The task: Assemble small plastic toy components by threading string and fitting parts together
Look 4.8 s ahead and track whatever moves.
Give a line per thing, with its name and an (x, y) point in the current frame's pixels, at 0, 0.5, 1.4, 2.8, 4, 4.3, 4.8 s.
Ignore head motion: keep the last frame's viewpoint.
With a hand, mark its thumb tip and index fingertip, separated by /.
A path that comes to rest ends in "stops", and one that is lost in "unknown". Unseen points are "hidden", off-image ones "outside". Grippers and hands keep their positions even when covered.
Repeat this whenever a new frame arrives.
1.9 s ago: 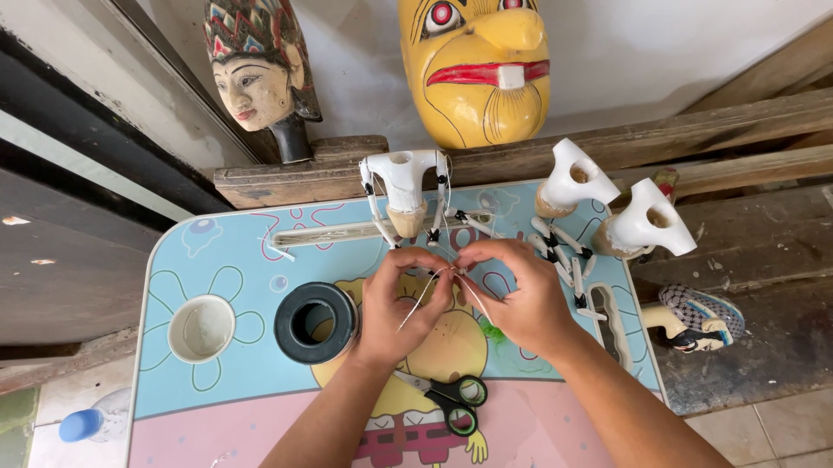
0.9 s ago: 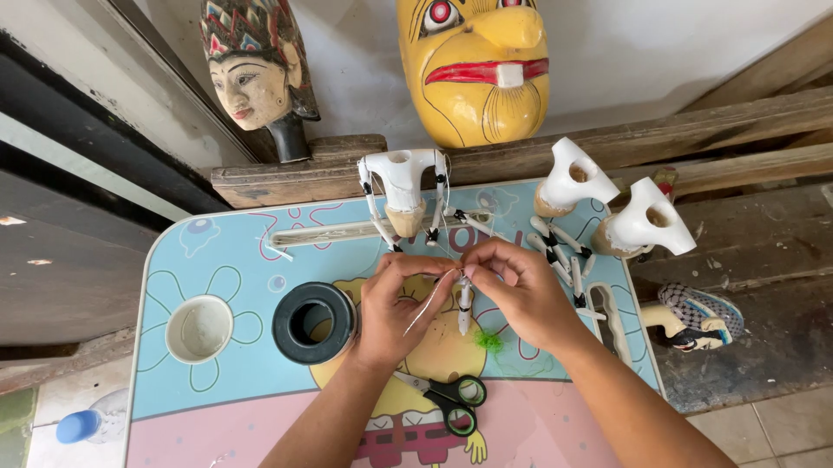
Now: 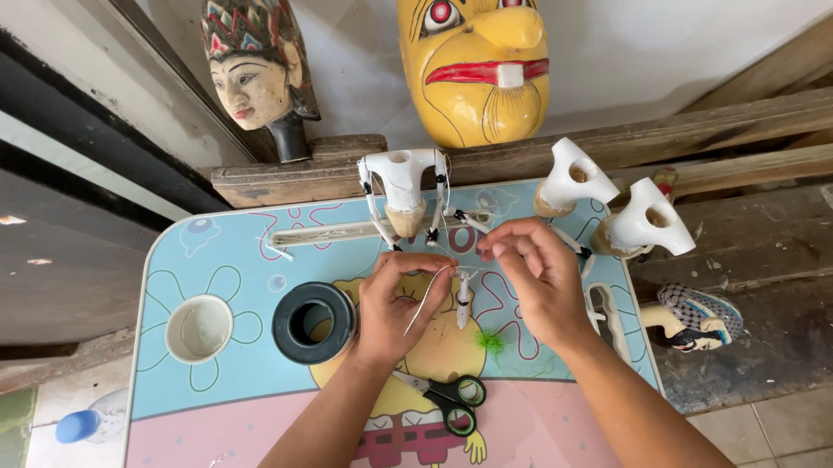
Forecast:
white jointed puppet arm: (463, 298) (460, 293) (455, 275) (457, 257) (463, 271) stops
piece of white string: (440, 273) (434, 277) (423, 272) (421, 276) (460, 271) (449, 271) (431, 271)
left hand: (452, 269)/(441, 270) (449, 268)/(454, 259) (441, 263)/(446, 260) (448, 271)/(439, 262) (470, 282)/(461, 267) (466, 281)/(464, 273) (450, 272)/(454, 273)
right hand: (495, 249)/(483, 239) (475, 260)/(470, 253) (502, 241)/(494, 242) (483, 249)/(478, 248) (471, 273)/(474, 263) (470, 276)/(473, 264) (465, 277)/(456, 253)

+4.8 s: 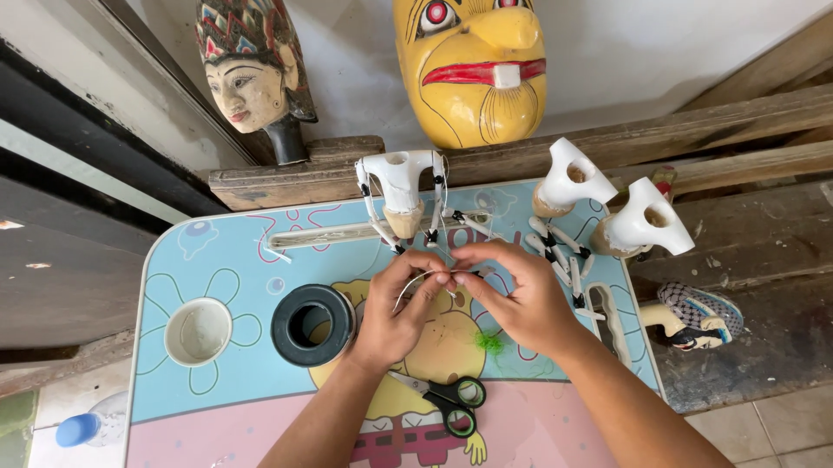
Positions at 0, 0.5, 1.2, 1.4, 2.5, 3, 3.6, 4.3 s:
white jointed puppet arm: (466, 273) (453, 254) (475, 291) (456, 283) (458, 307) stops
piece of white string: (428, 273) (434, 291) (420, 297) (420, 297) (444, 274) (447, 278) (452, 283) (446, 277)
left hand: (447, 274)/(451, 275) (451, 271)/(448, 266) (440, 280)/(427, 275) (436, 281)/(426, 279) (447, 275)/(428, 284) (454, 277)/(438, 288) stops
right hand: (462, 279)/(453, 255) (464, 270)/(456, 268) (453, 293)/(445, 269) (457, 289)/(447, 271) (463, 276)/(449, 275) (465, 280)/(453, 279) (467, 280)/(465, 284) (465, 279)/(459, 257)

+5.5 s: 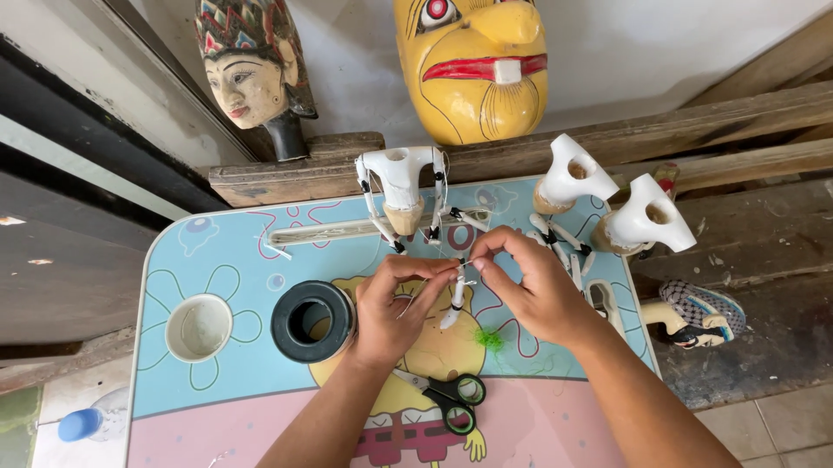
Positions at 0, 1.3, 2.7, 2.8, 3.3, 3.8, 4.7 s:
white jointed puppet arm: (457, 294) (453, 278) (467, 310) (466, 316) (455, 319) stops
piece of white string: (458, 266) (436, 264) (462, 290) (463, 291) (458, 290) (451, 286) (449, 288)
left hand: (455, 273)/(435, 276) (436, 264)/(413, 262) (439, 286)/(457, 285) (437, 284)/(454, 281) (437, 287)/(454, 286) (421, 277)/(439, 275) (418, 271)/(435, 278)
right hand: (480, 263)/(473, 258) (487, 259)/(485, 238) (467, 297)/(468, 291) (464, 299)/(465, 293) (458, 296)/(464, 291) (472, 273)/(469, 274) (544, 214)/(561, 170)

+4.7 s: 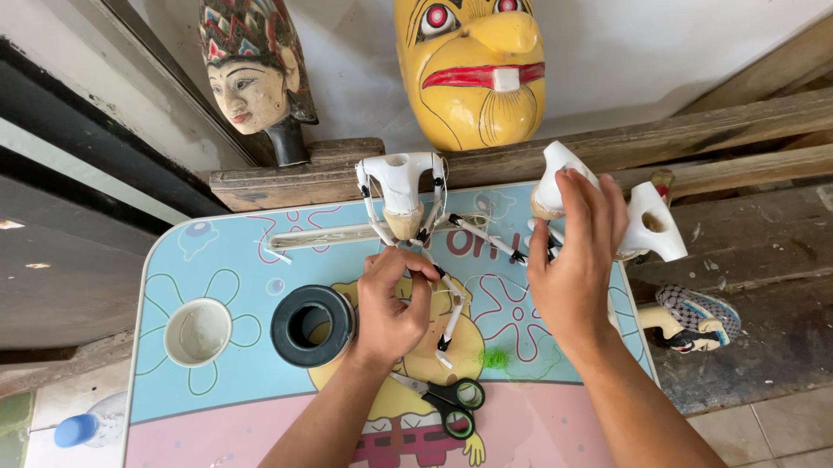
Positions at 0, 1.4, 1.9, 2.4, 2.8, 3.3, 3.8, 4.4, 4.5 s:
white jointed puppet arm: (453, 316) (451, 319) (449, 314) (472, 288) (467, 236) (460, 249) (454, 258) (459, 262) (462, 264)
white puppet torso with wooden base: (561, 181) (449, 271) (404, 261) (402, 256) (404, 256) (416, 260) stops
left hand: (418, 275)/(435, 282) (449, 296)/(439, 251) (398, 286)/(394, 250) (391, 279)/(374, 229) (385, 274)/(369, 223) (425, 281)/(406, 245) (440, 269)/(400, 245) (436, 268)/(432, 239) (454, 279)/(434, 240)
right hand: (543, 219)/(559, 176) (471, 294)/(477, 255) (442, 297)/(445, 284) (475, 266)/(460, 251) (483, 255)/(471, 238) (471, 267)/(466, 235) (467, 273)/(451, 243) stops

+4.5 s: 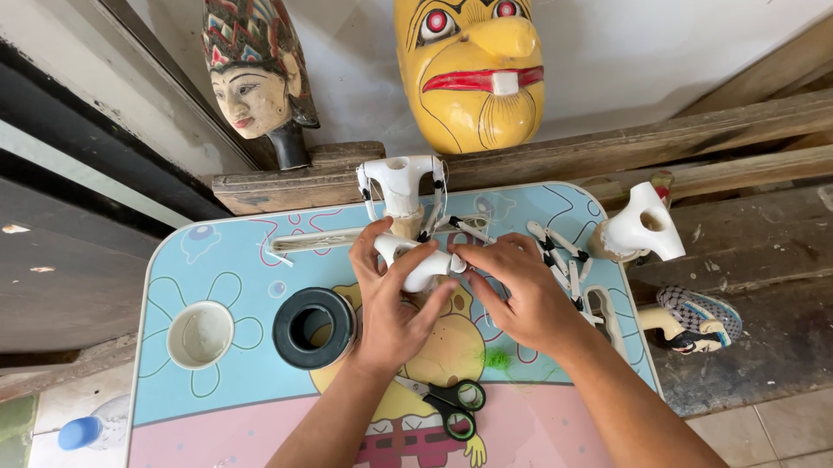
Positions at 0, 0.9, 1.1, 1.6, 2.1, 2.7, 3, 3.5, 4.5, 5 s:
white jointed puppet arm: (462, 266) (484, 293) (486, 294) (474, 287) (480, 285) (481, 283) (481, 282) (487, 288) (492, 300) (494, 299)
left hand: (454, 282)/(434, 243) (454, 287)/(439, 266) (453, 287)/(442, 268) (451, 283)/(440, 266) (453, 287)/(441, 269) (454, 286)/(442, 268) (454, 284)/(442, 267) (455, 285)/(441, 267) (455, 287)/(448, 270) (456, 290)/(451, 272)
right hand: (470, 273)/(451, 246) (464, 281)/(442, 269) (460, 288)/(442, 271) (475, 330)/(483, 345) (470, 344)/(498, 355) (471, 353)/(478, 361) (471, 355)/(483, 360) (485, 353)/(511, 374) (462, 287)/(451, 272) (465, 283)/(451, 276)

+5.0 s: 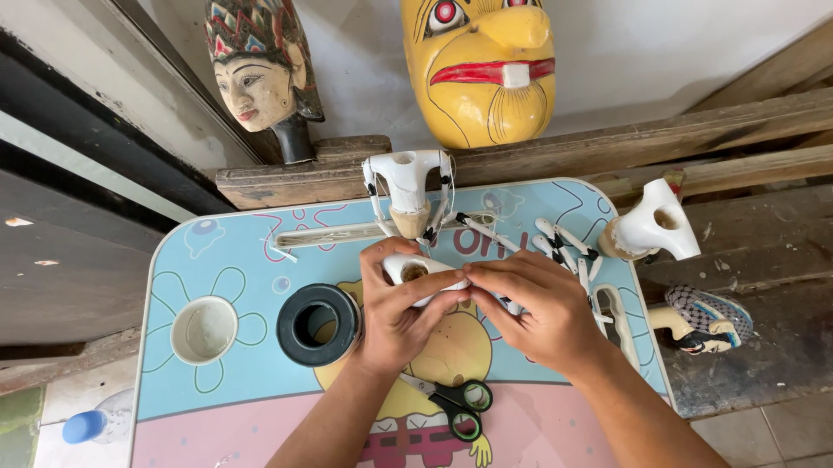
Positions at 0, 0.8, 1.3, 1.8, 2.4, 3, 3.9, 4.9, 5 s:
white jointed puppet arm: (502, 299) (490, 280) stops
right hand: (472, 283)/(459, 275) (475, 305)/(484, 302) (432, 364)/(441, 360) (491, 344)/(494, 353) (508, 269)/(499, 266) (507, 267)/(502, 267) (506, 266)/(500, 274) stops

